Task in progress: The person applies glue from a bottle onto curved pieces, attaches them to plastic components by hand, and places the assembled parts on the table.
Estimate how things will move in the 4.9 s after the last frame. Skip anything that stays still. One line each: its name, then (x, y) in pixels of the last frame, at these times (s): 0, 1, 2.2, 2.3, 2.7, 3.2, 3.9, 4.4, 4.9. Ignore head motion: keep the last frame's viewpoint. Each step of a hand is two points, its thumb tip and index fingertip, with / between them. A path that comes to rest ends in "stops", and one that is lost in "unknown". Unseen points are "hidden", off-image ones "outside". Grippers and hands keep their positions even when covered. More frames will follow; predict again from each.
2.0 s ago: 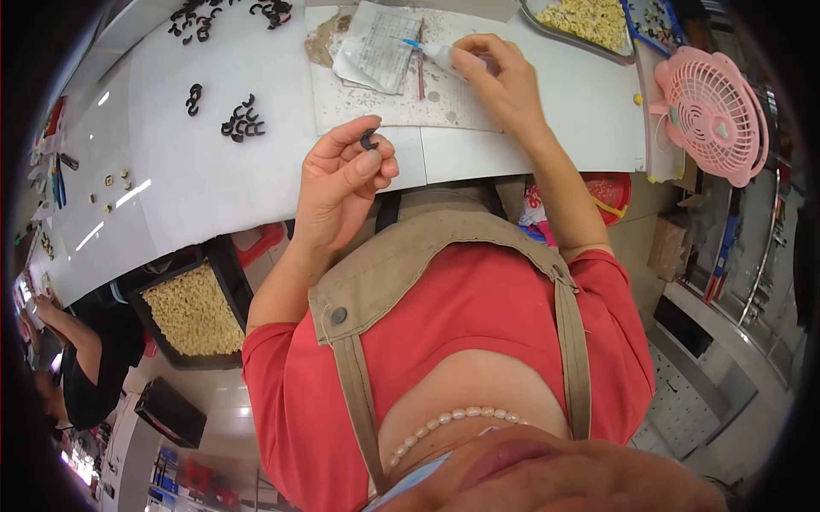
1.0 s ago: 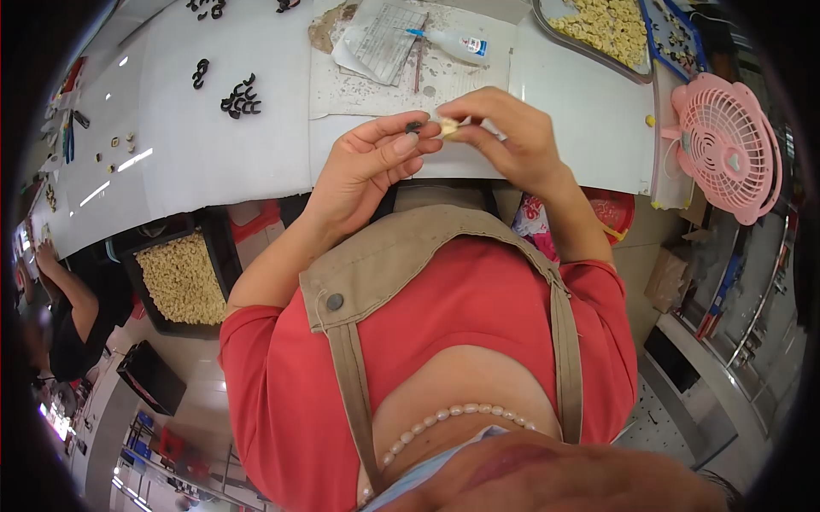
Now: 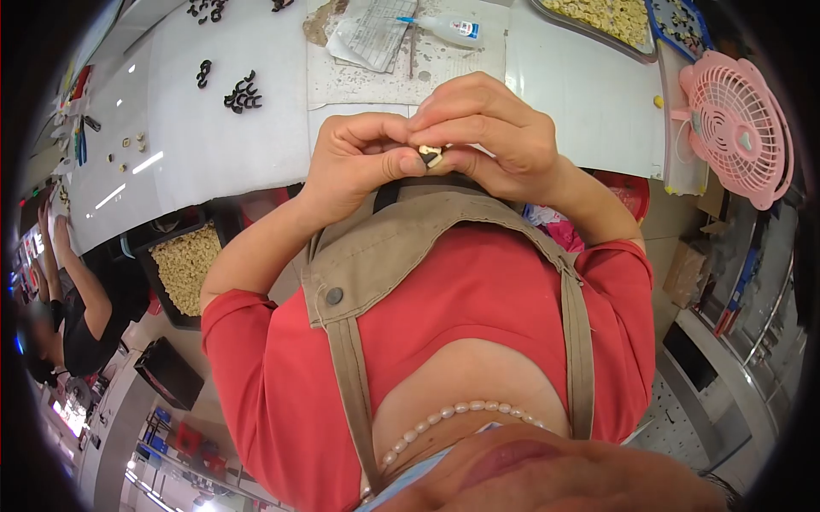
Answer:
glue bottle with blue nozzle: (450, 29) (450, 29) (443, 27) (442, 38) (486, 121) (461, 146) (474, 156) (476, 158) (479, 52)
black curved piece: (427, 159) (400, 114) (152, 123) stops
cream plastic component: (433, 156) (400, 120) (152, 123) stops
black curved piece: hidden hidden (271, 102) (321, 113) (384, 131) (379, 134) (384, 136) (382, 138) (360, 122)
left hand: (416, 164)/(428, 142) (354, 112)/(398, 118) (275, 111)/(266, 97) (331, 124)/(323, 102) (384, 142)/(387, 119) (379, 145)/(382, 122) (387, 148)/(384, 121) (387, 150)/(382, 124) (365, 136)/(361, 110)
right hand: (435, 161)/(427, 136) (396, 125)/(388, 84) (456, 40)/(464, 25) (446, 50)/(456, 27) (482, 121)/(490, 113) (442, 146)/(459, 136) (452, 155)/(473, 148) (453, 155)/(473, 151) (485, 49)/(491, 45)

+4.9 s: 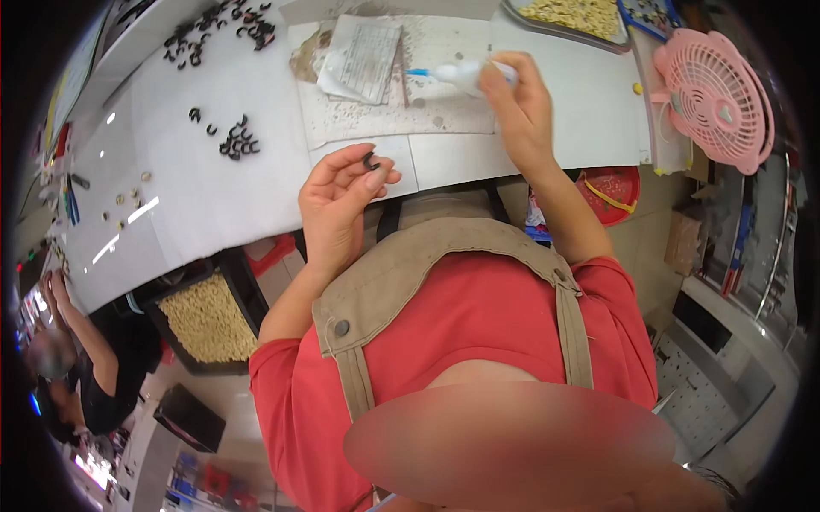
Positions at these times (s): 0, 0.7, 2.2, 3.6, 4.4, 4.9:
glue bottle with blue nozzle: (471, 76) (434, 57) (434, 57) (434, 57) (434, 57) (440, 61)
black curved piece: (369, 161) (370, 144) (449, 186) (142, 180) (125, 181) (125, 181)
cream plastic component: hidden hidden (462, 188) (142, 180) (125, 181) (125, 181)
black curved piece: (195, 114) (195, 114) (195, 114) (195, 114) (188, 134) (269, 132)
left hand: (376, 175)/(367, 149) (378, 157)/(371, 133) (444, 197)/(449, 170) (138, 186)/(130, 181) (188, 140)/(183, 123) (277, 162)/(273, 144)
right hand: (481, 75)/(484, 69) outside (468, 190)/(465, 176) (396, 163)/(388, 125) (466, 122)/(465, 113) (443, 77)/(444, 55)

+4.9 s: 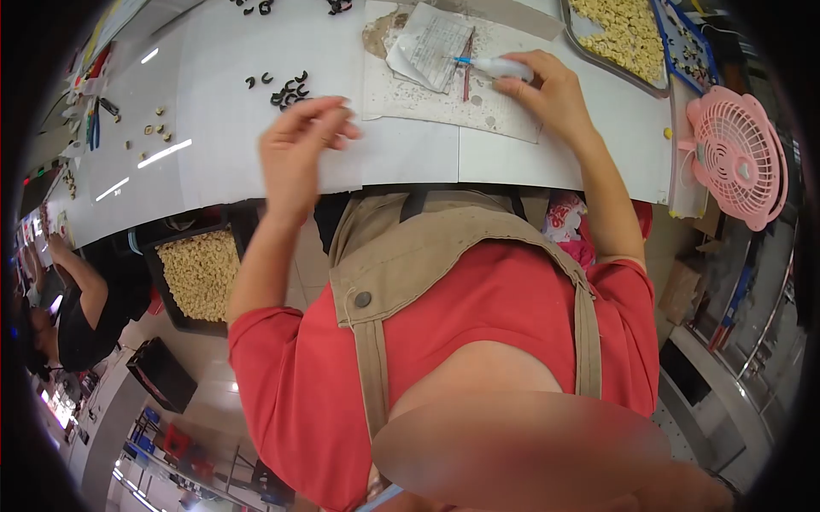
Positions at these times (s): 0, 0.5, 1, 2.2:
glue bottle with blue nozzle: (504, 68) (544, 136) (535, 175) (536, 181)
black curved piece: (331, 92) (454, 135) hidden (452, 148)
left hand: (340, 118)/(339, 101) (457, 146)/(456, 127) unknown
right hand: (506, 83)/(510, 63) (538, 141)/(544, 133) (514, 171)/(535, 166) (514, 177)/(534, 177)

